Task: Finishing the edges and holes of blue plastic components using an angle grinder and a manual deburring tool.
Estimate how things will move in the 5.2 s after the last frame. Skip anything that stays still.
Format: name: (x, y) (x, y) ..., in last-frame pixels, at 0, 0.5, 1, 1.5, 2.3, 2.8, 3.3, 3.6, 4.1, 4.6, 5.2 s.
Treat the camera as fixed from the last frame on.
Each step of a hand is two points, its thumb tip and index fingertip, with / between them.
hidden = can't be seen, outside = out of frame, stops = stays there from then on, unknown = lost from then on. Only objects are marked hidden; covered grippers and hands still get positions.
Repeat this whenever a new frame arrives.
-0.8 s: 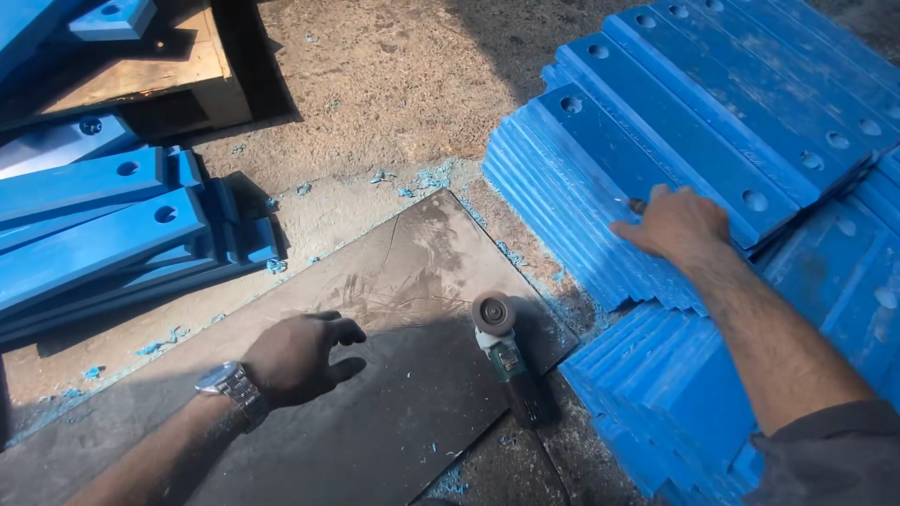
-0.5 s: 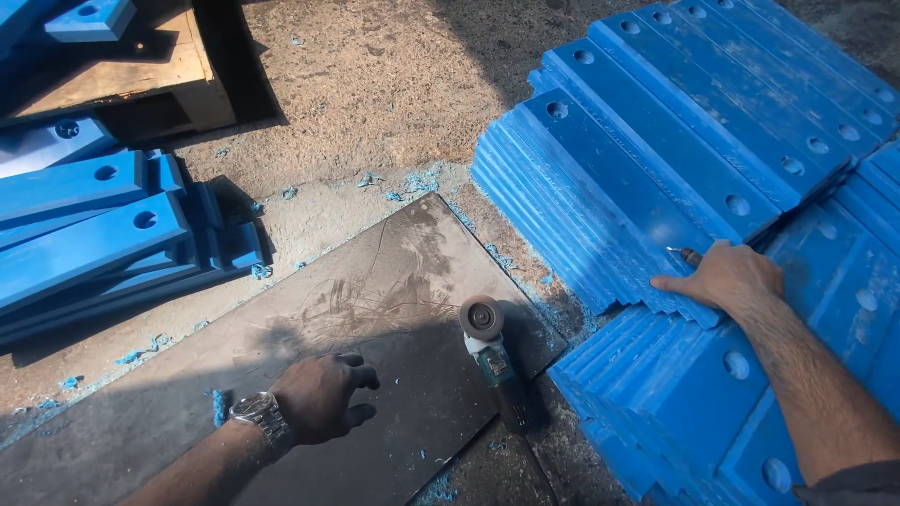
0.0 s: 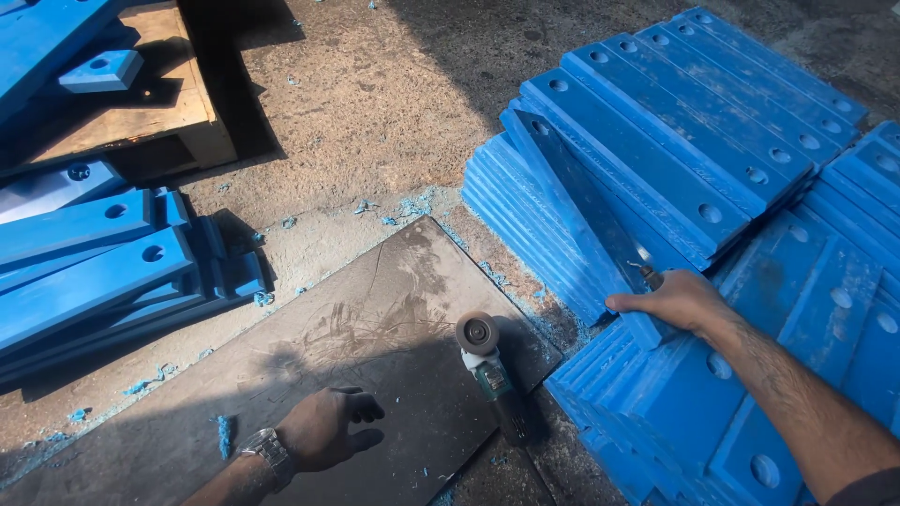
long blue plastic bar with holes: (593, 225) (362, 433) outside (276, 481) (281, 471) (305, 447) (308, 460) stops
manual deburring tool: (651, 277) (483, 431) (439, 439) (398, 462) stops
green and gray angle grinder: (491, 374) (491, 374) (491, 374) (480, 373) (468, 394) (479, 400) (468, 399) (466, 397) (454, 403) (414, 423) (394, 439)
left hand: (376, 439)/(375, 417) (355, 443)/(383, 395) outside/(251, 490) (280, 503)/(280, 458) (270, 497)/(267, 469) (292, 479)/(291, 442) (293, 485)/(294, 448) stops
right hand: (613, 313)/(657, 308) (499, 499)/(494, 433) (447, 453)/(455, 437) (476, 421)/(497, 381) (483, 433)/(458, 407) (478, 436)/(470, 407) (459, 421)/(467, 404) (455, 417)/(465, 401) (442, 426)/(457, 403) (406, 453)/(422, 424) (392, 469)/(410, 433)

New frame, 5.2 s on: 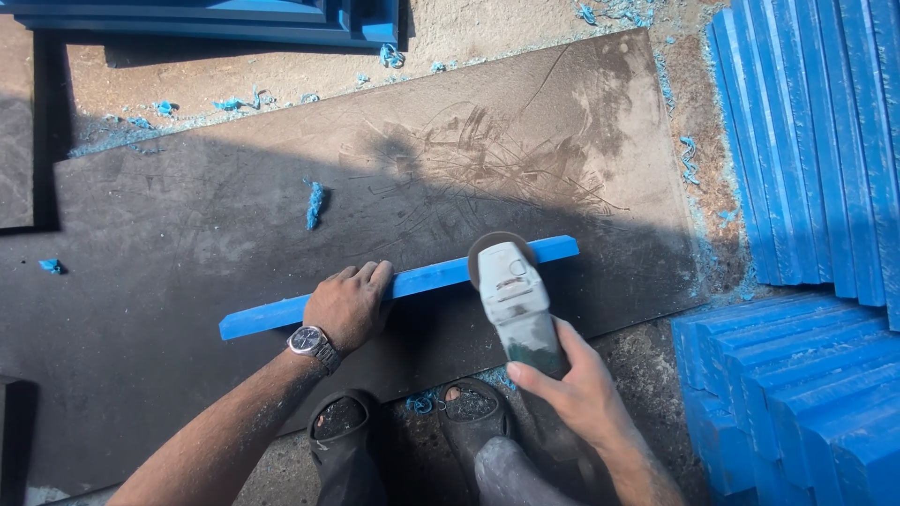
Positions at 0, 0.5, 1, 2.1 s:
long blue plastic bar with holes: (401, 285) (403, 289) (444, 279) (483, 270)
green and gray angle grinder: (525, 330) (655, 347) (628, 342) (602, 328)
left hand: (380, 298)/(383, 266) (308, 324)/(315, 287) (323, 332)/(333, 291) (353, 326)/(368, 279)
right hand: (517, 367)/(533, 323) (640, 378)/(641, 337) (616, 374)/(629, 313) (587, 367)/(607, 304)

